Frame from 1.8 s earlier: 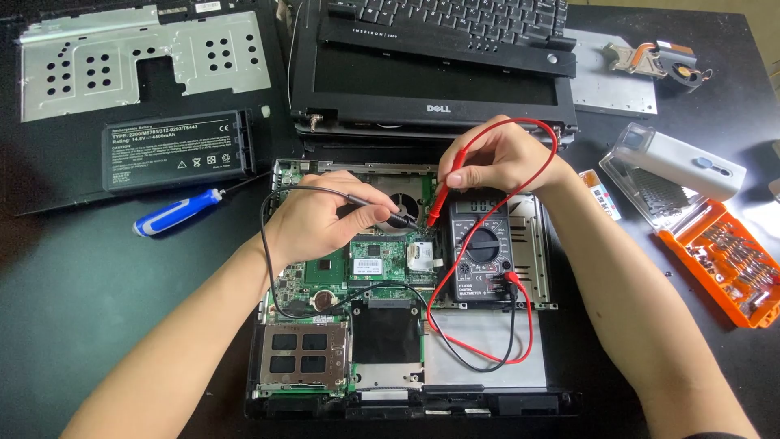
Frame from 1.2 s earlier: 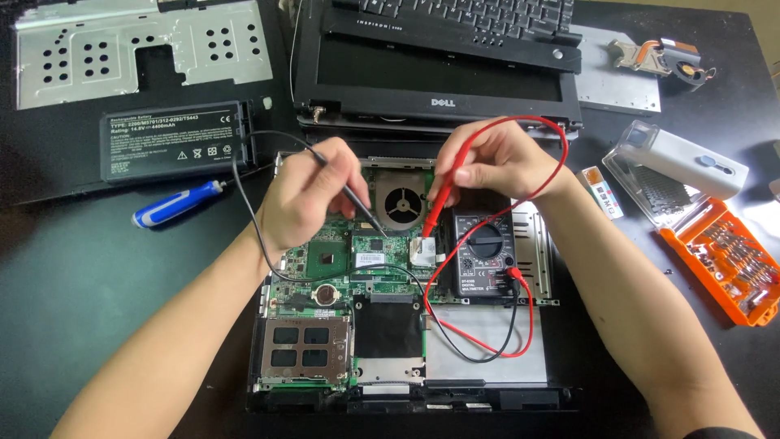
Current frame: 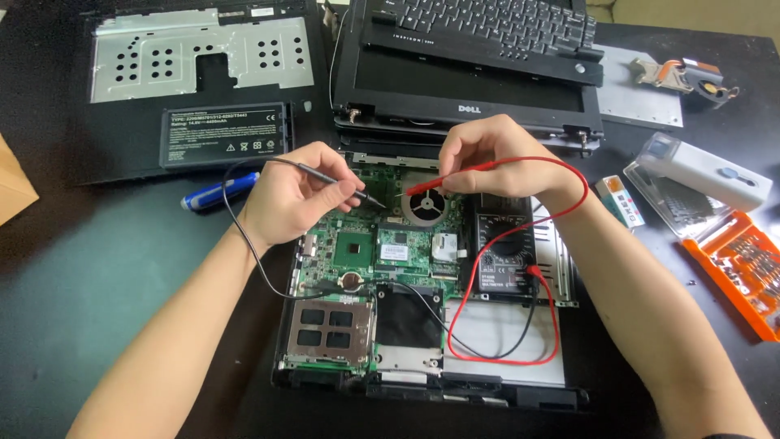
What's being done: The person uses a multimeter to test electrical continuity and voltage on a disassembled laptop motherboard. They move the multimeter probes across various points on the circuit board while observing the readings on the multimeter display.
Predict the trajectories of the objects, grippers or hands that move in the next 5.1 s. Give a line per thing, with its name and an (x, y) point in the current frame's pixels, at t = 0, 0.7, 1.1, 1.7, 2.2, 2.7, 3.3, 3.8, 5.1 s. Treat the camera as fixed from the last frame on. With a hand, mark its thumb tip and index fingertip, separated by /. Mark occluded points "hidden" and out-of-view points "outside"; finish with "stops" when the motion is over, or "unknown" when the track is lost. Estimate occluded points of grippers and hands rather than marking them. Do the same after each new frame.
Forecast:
red multimeter probe: (441, 180) (422, 178) (418, 176) stops
black multimeter probe: (335, 184) (334, 184) (340, 188) (346, 193) (348, 193) (349, 192) (349, 193) (348, 193) (337, 189)
left hand: (354, 186)/(348, 183) (350, 174)/(350, 189) (355, 181)/(356, 191) (364, 186)/(359, 196) (365, 186)/(359, 197) (365, 186)/(359, 197) (365, 190)/(363, 197) (366, 190)/(361, 199) (352, 179)/(355, 197)
right hand: (441, 189)/(438, 179) (424, 186)/(415, 178) (416, 171)/(412, 175) (414, 179)/(411, 184) (415, 179)/(411, 184) (413, 180)/(412, 185) (413, 182)/(412, 184) (412, 180)/(411, 183) (410, 178)/(407, 180)

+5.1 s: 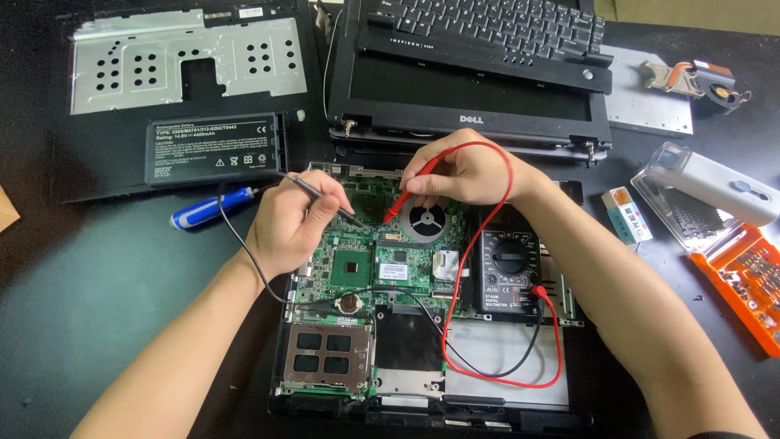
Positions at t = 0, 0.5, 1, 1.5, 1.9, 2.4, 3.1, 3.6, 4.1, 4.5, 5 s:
red multimeter probe: (409, 190) (395, 210) (389, 209) (392, 209) (392, 209) (390, 211) (389, 213) (390, 213) (390, 214) (389, 215) (389, 198)
left hand: (341, 192)/(346, 208) (346, 203)/(347, 220) (344, 203)/(348, 220) (349, 202)/(349, 219) (351, 203)/(347, 219) (355, 210)/(345, 222) (354, 202)/(347, 217) (354, 203)/(347, 218) (352, 200)/(348, 215) (353, 199)/(346, 214) (330, 177)/(337, 197)
right hand: (404, 188)/(401, 190) (389, 211)/(382, 206) (386, 212)/(378, 204) (387, 209)/(380, 205) (385, 208)/(382, 204) (389, 213)/(382, 209) (388, 211)/(381, 208) (389, 208)/(382, 206) (387, 210)/(383, 208) (385, 215)/(381, 213) (386, 193)/(384, 195)

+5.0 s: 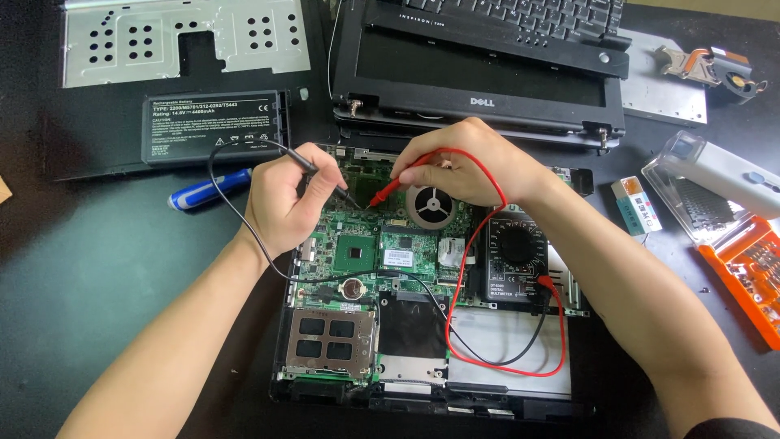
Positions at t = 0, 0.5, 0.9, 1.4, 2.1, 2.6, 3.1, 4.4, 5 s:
red multimeter probe: (399, 182) (398, 181) (398, 181) (399, 182) (398, 181) (398, 182) (492, 167) (543, 132) (532, 153)
black multimeter probe: (322, 177) (326, 179) (326, 180) (329, 182) (328, 185) (331, 183) (339, 202) (427, 136) (446, 131)
left hand: (338, 157)/(344, 179) (349, 169)/(343, 189) (351, 170)/(346, 187) (353, 175)/(350, 192) (355, 180)/(348, 193) (356, 178)/(348, 194) (367, 211)/(363, 215) (429, 135)/(446, 134) (463, 132)/(467, 134)
right hand: (397, 176)/(394, 178) (395, 177)/(392, 178) (397, 175)/(394, 177) (395, 176)/(395, 178) (396, 177)/(393, 179) (396, 177)/(394, 179) (492, 174)/(491, 162) (581, 95)/(544, 129) (545, 106)/(524, 154)

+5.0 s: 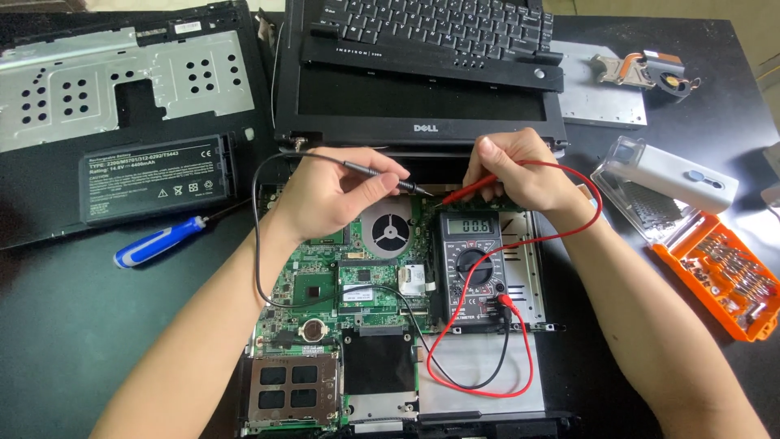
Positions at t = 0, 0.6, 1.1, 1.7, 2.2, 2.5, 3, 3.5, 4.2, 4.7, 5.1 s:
black multimeter probe: (383, 178) (393, 192) (395, 191) (396, 192) (393, 186) (395, 193) stops
left hand: (398, 179)/(405, 178) (407, 193)/(416, 189) (407, 194)/(413, 190) (406, 194)/(416, 191) (405, 189)/(414, 186) (410, 194)/(419, 192) stops

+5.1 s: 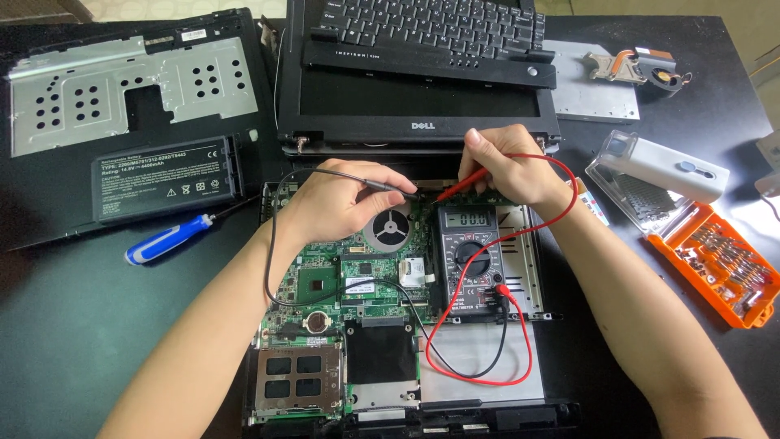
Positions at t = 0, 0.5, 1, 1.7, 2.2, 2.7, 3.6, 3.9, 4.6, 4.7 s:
red multimeter probe: (468, 182) (469, 170) (453, 169) stops
black multimeter probe: (391, 189) (380, 167) (386, 182) (389, 186) stops
left hand: (402, 192)/(412, 190) (385, 161)/(399, 172) (398, 170)/(406, 185) (404, 186)/(410, 192) stops
right hand: (466, 133)/(459, 181) (464, 182)/(462, 170) (450, 167)/(442, 172) (441, 177)/(433, 180) stops

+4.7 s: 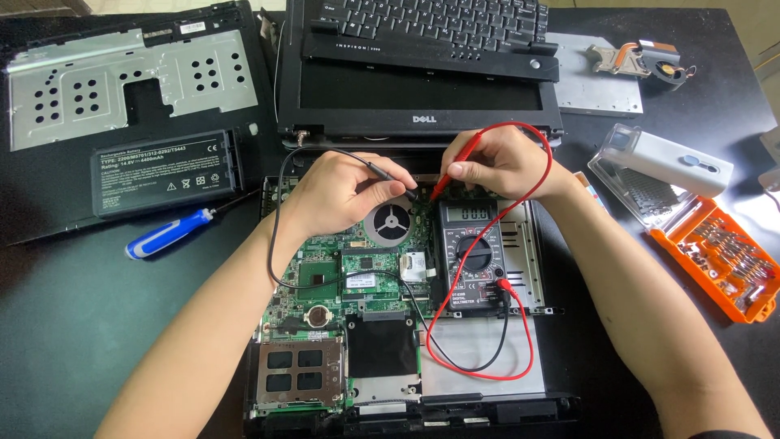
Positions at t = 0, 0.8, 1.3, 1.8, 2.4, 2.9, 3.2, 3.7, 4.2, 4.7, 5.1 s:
red multimeter probe: (455, 167) (454, 168) (454, 168) (454, 167) (457, 171) (450, 184) stops
left hand: (406, 178)/(412, 187) (406, 179)/(412, 187) (406, 178)/(412, 187) (406, 181)/(412, 187) (406, 178)/(411, 188) (411, 196)/(411, 204) (412, 188)/(415, 195) (410, 192)/(413, 196) stops
right hand: (443, 171)/(435, 173) (443, 171)/(436, 173) (442, 172)/(435, 172) (442, 173)/(435, 173) (455, 175)/(447, 165) (445, 184)/(443, 175) (443, 188)/(440, 178) stops

